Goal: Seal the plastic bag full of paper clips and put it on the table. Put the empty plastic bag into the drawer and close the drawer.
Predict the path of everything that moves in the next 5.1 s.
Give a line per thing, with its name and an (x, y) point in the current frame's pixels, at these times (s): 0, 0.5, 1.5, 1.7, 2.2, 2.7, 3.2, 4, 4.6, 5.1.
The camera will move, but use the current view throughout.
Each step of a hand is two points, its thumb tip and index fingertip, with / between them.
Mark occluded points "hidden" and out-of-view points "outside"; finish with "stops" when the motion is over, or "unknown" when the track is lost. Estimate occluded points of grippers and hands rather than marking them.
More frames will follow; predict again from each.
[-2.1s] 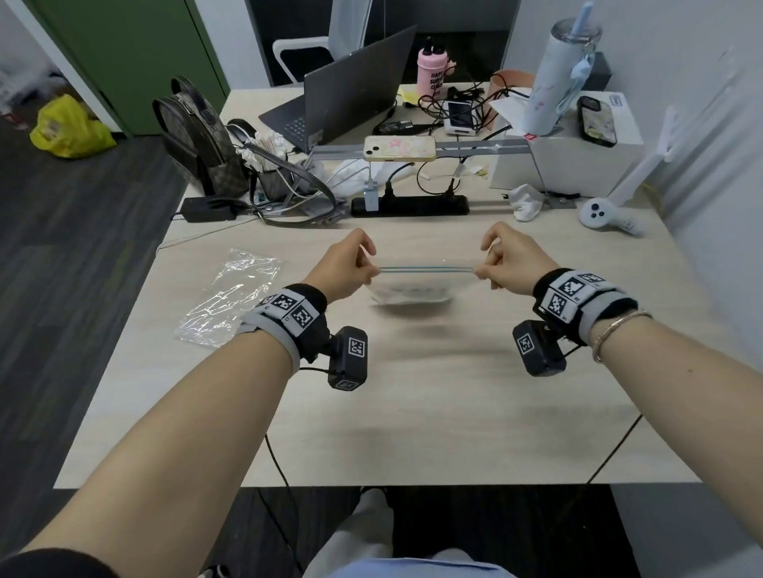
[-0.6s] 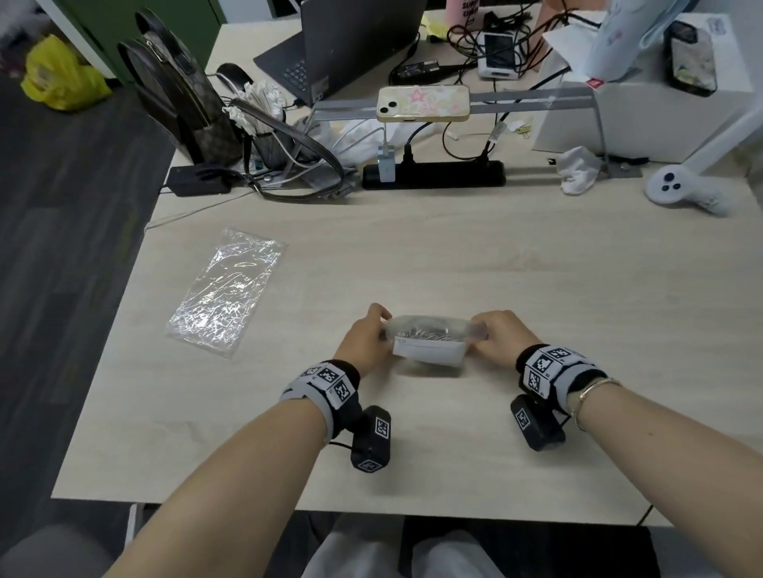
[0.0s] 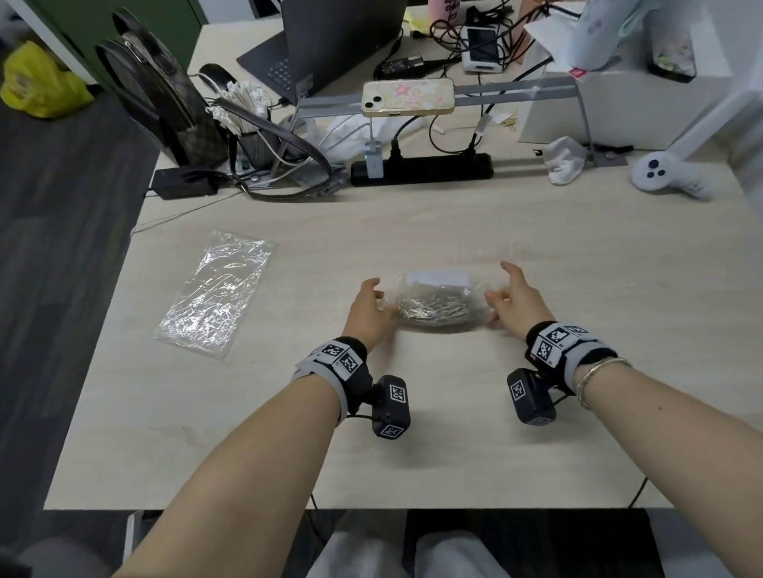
empty clear plastic bag: (216, 292) (216, 292) (216, 292) (218, 288) (254, 311) (294, 248) (385, 260) (732, 501) outside outside
left hand: (397, 306)/(381, 281) (348, 319)/(362, 316) (185, 305)/(180, 285) (193, 304)/(206, 300) (219, 312)/(232, 307) (243, 274)/(262, 250) (348, 300)/(356, 246) (713, 517)/(682, 491) outside (698, 549)/(674, 539)
right hand: (488, 291)/(501, 261) (468, 309)/(455, 301) (291, 321)/(283, 327) (301, 320)/(294, 326) (307, 319)/(298, 306) (326, 285)/(331, 236) (424, 312)/(417, 251) outside outside outside

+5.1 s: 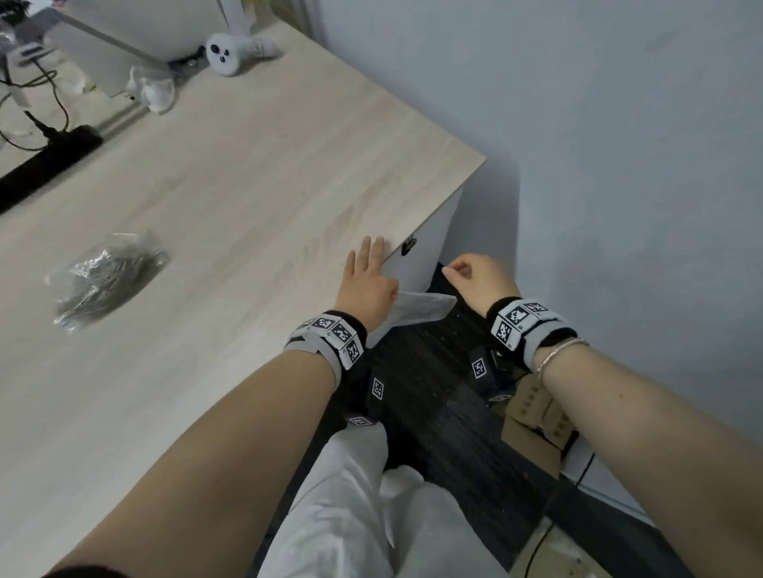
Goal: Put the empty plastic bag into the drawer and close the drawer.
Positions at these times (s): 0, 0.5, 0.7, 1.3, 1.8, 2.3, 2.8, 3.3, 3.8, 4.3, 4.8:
empty clear plastic bag: (415, 309) (407, 301) (405, 304) (417, 310) (420, 332) (455, 354) (454, 285) (448, 301) (443, 312) (455, 308) hidden
white desk drawer: (415, 262) (415, 262) (404, 262) (430, 260) (440, 262) (490, 300) (503, 316) (501, 313) (500, 313) (493, 309) (444, 270)
left hand: (394, 289)/(387, 297) (388, 295)/(384, 297) (386, 298)/(383, 299) (398, 298)/(388, 311) (401, 318)/(398, 317) (430, 325)/(433, 332) (419, 270)/(421, 254) (427, 311)/(440, 294) (426, 339)/(454, 328) (408, 273)/(410, 233) (397, 271)/(378, 240)
right hand: (445, 267)/(447, 270) (411, 247)/(419, 240) (406, 244)/(412, 248) (433, 269)/(445, 272) (460, 276)/(433, 247) (507, 309)/(485, 293) (516, 296)/(511, 262) (516, 317)/(509, 287) (514, 346)/(533, 311) (495, 354)/(501, 309) (446, 312)/(455, 265)

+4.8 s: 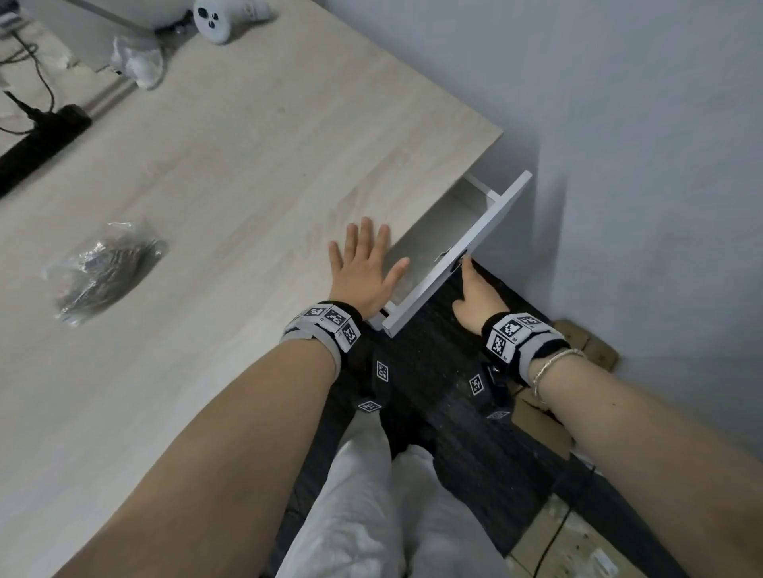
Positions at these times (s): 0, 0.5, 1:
white desk drawer: (455, 255) (429, 236) (415, 245)
left hand: (406, 259)/(386, 225) (388, 307)/(382, 228) (381, 309)/(382, 228)
right hand: (458, 300)/(467, 250) (437, 277)/(439, 229) (425, 260)/(414, 225)

